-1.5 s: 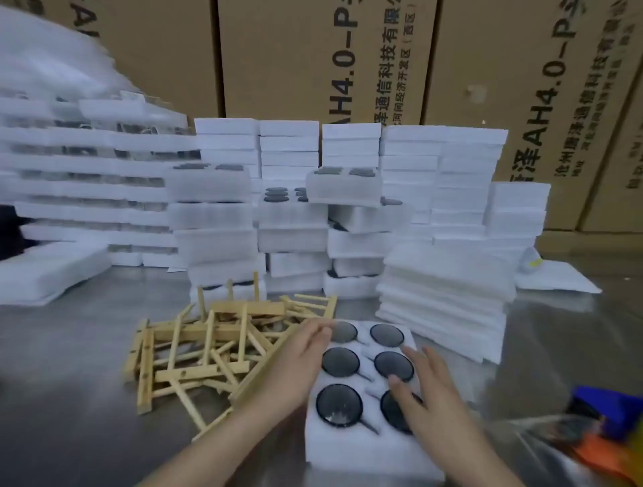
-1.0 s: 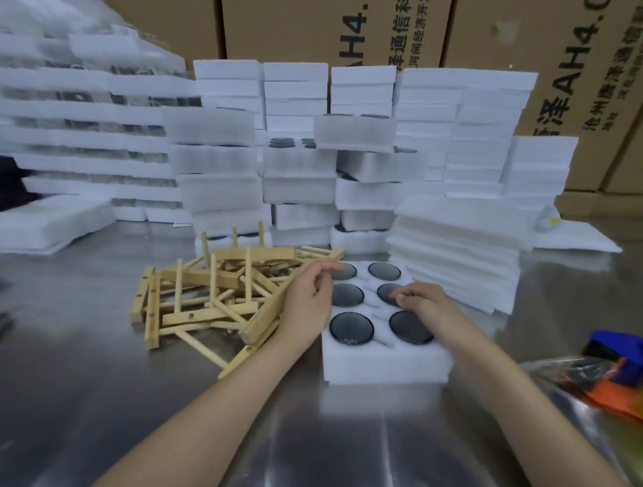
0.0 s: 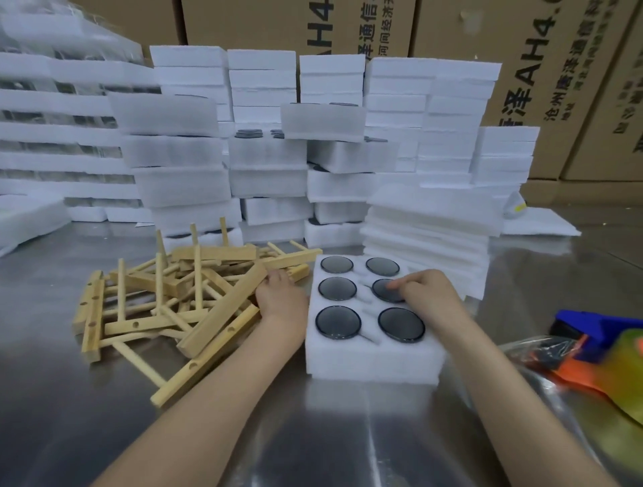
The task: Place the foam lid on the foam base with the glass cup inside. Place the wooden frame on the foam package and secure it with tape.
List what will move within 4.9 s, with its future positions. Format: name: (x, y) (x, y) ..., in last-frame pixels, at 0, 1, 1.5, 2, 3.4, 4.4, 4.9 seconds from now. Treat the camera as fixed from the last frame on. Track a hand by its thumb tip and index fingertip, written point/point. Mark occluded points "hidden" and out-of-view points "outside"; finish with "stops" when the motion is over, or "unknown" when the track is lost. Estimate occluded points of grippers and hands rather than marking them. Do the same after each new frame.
thin white foam lid: (437, 207) (399, 261) (357, 285) (352, 288) stops
three-peg wooden frame: (221, 310) (221, 310) (221, 310) (221, 310) (250, 256) (345, 278) (359, 283)
left hand: (291, 292)/(284, 273) (285, 240)/(308, 246) (323, 284)/(328, 267) (316, 276)/(317, 262) (274, 263)/(258, 260) (303, 279)/(324, 268) (300, 256)/(309, 267)
right hand: (404, 288)/(382, 285) (428, 234)/(414, 226) (419, 273)/(388, 261) (388, 270)/(386, 269) (371, 273)/(357, 266) (356, 294)/(355, 291) (379, 247)/(377, 248)

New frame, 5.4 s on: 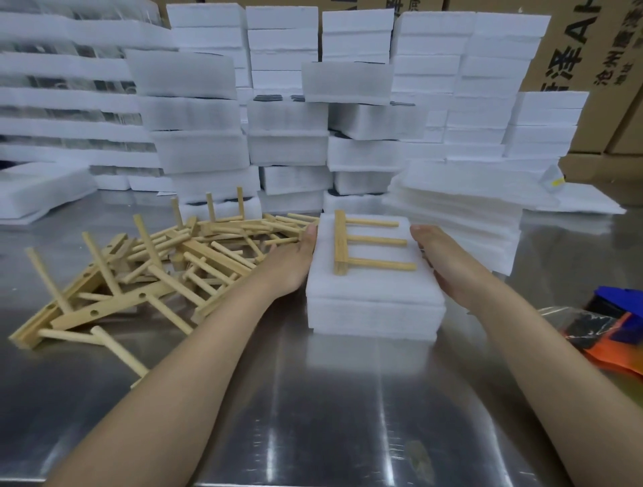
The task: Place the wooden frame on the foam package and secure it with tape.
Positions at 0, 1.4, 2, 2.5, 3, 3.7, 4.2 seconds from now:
white foam base with six glass cups: (374, 314) (393, 327) stops
thin white foam lid: (373, 258) (393, 265) stops
blue and orange tape dispenser: (618, 326) (618, 326) (511, 215) (459, 162) (466, 168) (468, 191) (453, 213)

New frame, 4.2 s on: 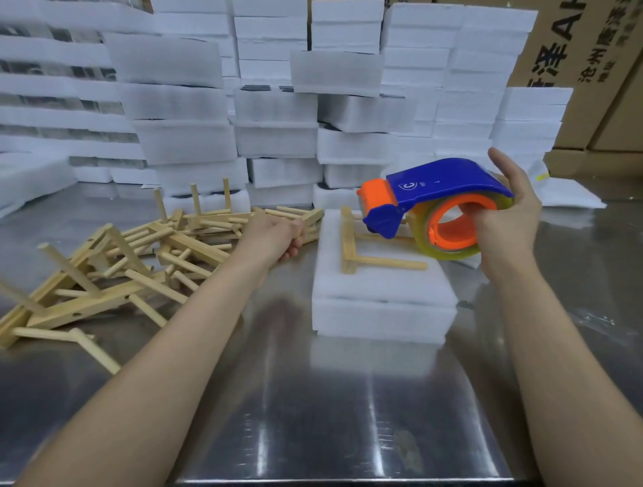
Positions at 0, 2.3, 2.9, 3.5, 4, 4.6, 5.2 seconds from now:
blue and orange tape dispenser: (442, 206) (554, 230) (543, 241) (557, 242) (542, 243) (535, 243) (547, 236)
left hand: (298, 223)/(304, 236) (356, 224)/(352, 206) (441, 227)/(425, 236) (442, 232)/(426, 240) (450, 236)/(443, 249) (446, 245)/(430, 249) (454, 230)/(448, 232)
right hand: (463, 208)/(486, 151) (579, 230)/(592, 170) (574, 253)/(574, 188) (594, 259)/(578, 201) (598, 249)/(562, 199) (572, 242)/(548, 197) (585, 241)/(567, 193)

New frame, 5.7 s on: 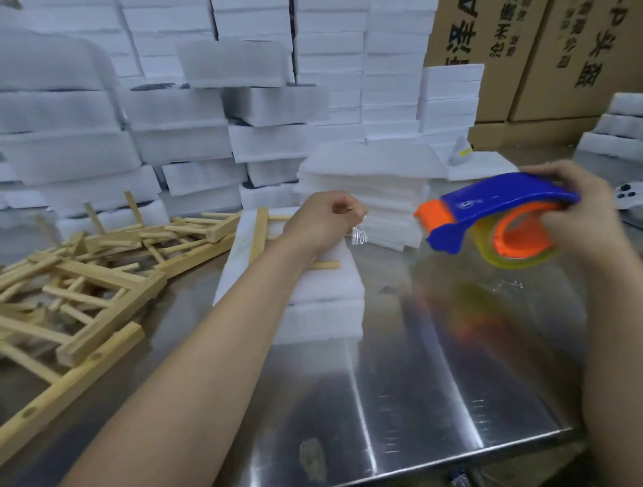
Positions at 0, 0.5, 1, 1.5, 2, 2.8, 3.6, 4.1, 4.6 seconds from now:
blue and orange tape dispenser: (502, 218) (529, 246) stops
left hand: (360, 212)/(367, 214) (360, 219)/(365, 208) (366, 234)/(369, 215) (356, 207)/(347, 199) (320, 215)/(341, 186) (237, 233)/(265, 246) (219, 238)/(232, 259) (243, 269)/(234, 257) (219, 207)/(242, 208)
right hand: (541, 221)/(517, 171) (535, 234)/(559, 255) (349, 199)/(355, 204) (364, 226)/(371, 206) (364, 255)/(364, 235) (368, 245)/(344, 244) (338, 228)/(322, 233) (339, 218)/(312, 223) (349, 210)/(348, 205)

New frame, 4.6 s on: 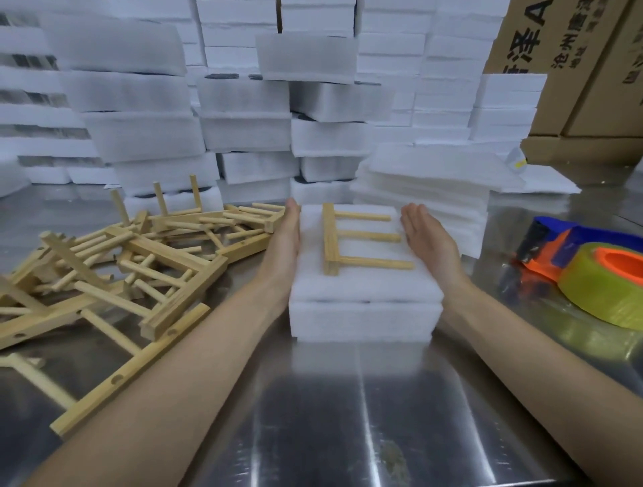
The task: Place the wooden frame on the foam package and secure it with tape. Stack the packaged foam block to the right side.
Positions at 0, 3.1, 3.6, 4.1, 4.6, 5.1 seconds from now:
white foam base with six glass cups: (365, 316) hidden (407, 158) (509, 149) (489, 179) (434, 174)
thin white foam lid: (363, 253) hidden (464, 109) (535, 119) (480, 160) (424, 162)
three-peg wooden frame: (355, 237) hidden (489, 73) (535, 101) (467, 156) (420, 159)
stack of thin white foam sheets: (424, 194) hidden (337, 230) (373, 211) (366, 210) (364, 211)

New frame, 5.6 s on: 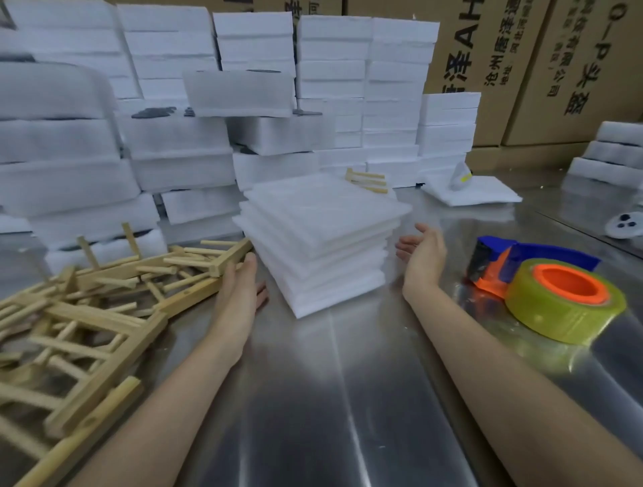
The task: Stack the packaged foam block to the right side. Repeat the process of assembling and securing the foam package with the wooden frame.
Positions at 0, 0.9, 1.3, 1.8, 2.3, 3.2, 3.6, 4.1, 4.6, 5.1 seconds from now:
stack of thin white foam sheets: (321, 241) (381, 222) (396, 217) (383, 221) stops
white foam base with six glass cups: (239, 94) (239, 94) (239, 94) (239, 94) (215, 48) (281, 316) (296, 313) stops
left hand: (249, 253)/(248, 251) (333, 277)/(298, 233) (346, 283)/(341, 238) (235, 284)/(252, 272) (235, 273)/(245, 268) (241, 288)/(236, 256) (245, 286)/(237, 247) (241, 283)/(239, 251) (240, 286)/(243, 253) (240, 285)/(244, 255)
right hand: (425, 236)/(414, 225) (380, 245)/(390, 216) (426, 240)/(429, 194) (264, 172)/(242, 116) (219, 79)/(231, 27) (250, 346)/(246, 336) (383, 256)/(365, 239) (376, 220)/(386, 189) (385, 219)/(386, 204) (382, 202)/(380, 197)

